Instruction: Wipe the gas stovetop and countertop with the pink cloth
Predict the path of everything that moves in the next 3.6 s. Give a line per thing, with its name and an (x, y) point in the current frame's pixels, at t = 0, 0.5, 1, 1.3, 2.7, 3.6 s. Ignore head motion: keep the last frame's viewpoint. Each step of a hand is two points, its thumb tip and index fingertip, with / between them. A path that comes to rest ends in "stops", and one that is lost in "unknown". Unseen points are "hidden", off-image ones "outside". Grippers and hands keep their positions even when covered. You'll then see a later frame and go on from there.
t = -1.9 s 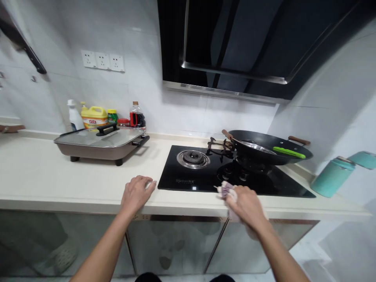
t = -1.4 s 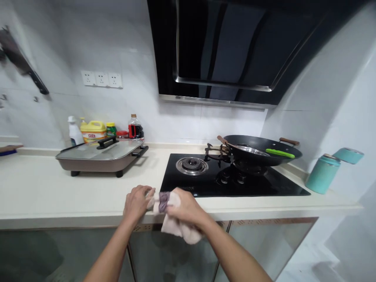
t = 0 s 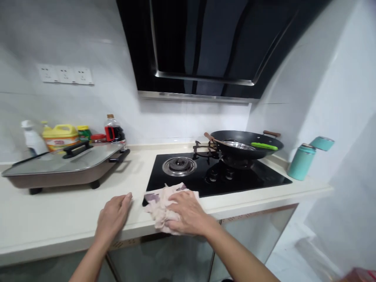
pink cloth with purple lettered band: (167, 206) (259, 189) (286, 190) (249, 201) (210, 223) (191, 224)
left hand: (130, 194)/(131, 199) (132, 194)/(131, 199) (136, 195)/(133, 198) (138, 196)/(135, 199) (142, 199)/(141, 197) (192, 234)/(189, 211)
right hand: (166, 226)/(166, 212) (258, 183)/(256, 182) (281, 183)/(285, 184) (244, 204)/(248, 198) (204, 208)/(198, 204) (209, 245)/(203, 237)

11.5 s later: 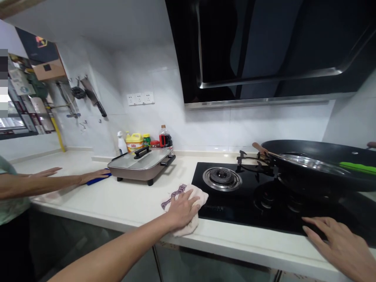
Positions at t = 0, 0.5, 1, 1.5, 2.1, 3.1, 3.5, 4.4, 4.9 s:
pink cloth with purple lettered band: (186, 206) (196, 169) (219, 173) (248, 178) (226, 190) (231, 197) (220, 205) (186, 232) (277, 254)
left hand: (199, 204)/(200, 198) (206, 167)/(205, 166) unknown

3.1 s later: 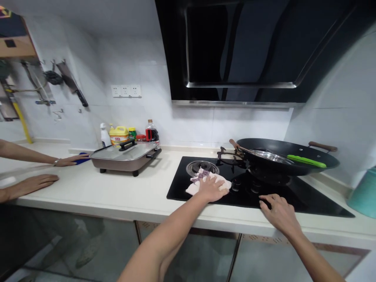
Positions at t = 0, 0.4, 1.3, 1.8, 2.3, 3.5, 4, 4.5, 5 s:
pink cloth with purple lettered band: (208, 185) (198, 191) (168, 213) (238, 223) (157, 211) (169, 184) (183, 191) (177, 192) (169, 212)

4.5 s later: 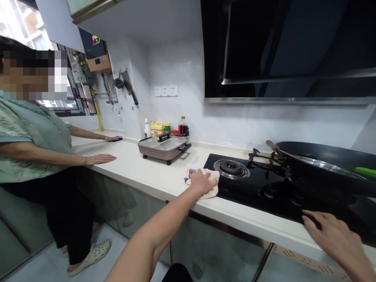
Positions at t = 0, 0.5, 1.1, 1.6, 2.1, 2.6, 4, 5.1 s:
pink cloth with purple lettered band: (203, 183) (196, 198) (239, 196) (210, 203) (154, 187) (201, 204) (198, 201) (229, 192)
left hand: (217, 179)/(209, 174) (204, 188)/(202, 183) (262, 203)/(253, 195) (218, 225)/(218, 205) (158, 199)/(160, 185) (208, 225)/(208, 202) (181, 176)/(179, 177) (181, 176)/(179, 176)

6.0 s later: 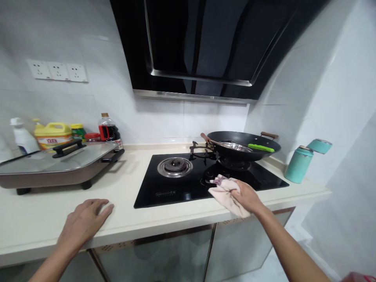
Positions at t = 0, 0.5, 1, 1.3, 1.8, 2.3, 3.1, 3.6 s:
pink cloth with purple lettered band: (230, 195) (258, 192) (195, 215) (235, 213) (287, 206) (188, 221) (205, 226) (165, 234)
left hand: (110, 204)/(107, 205) (111, 204)/(109, 205) (111, 205)/(109, 204) (111, 204)/(108, 203) (112, 204)/(110, 204) (112, 206)/(111, 205) (111, 210)/(111, 208) (114, 209)/(114, 208)
right hand: (234, 190)/(229, 181) (261, 189)/(262, 188) (197, 232)/(198, 212) (244, 218)/(241, 200) (288, 209)/(287, 195) (192, 224)/(189, 212) (213, 229)/(207, 216) (167, 234)/(159, 223)

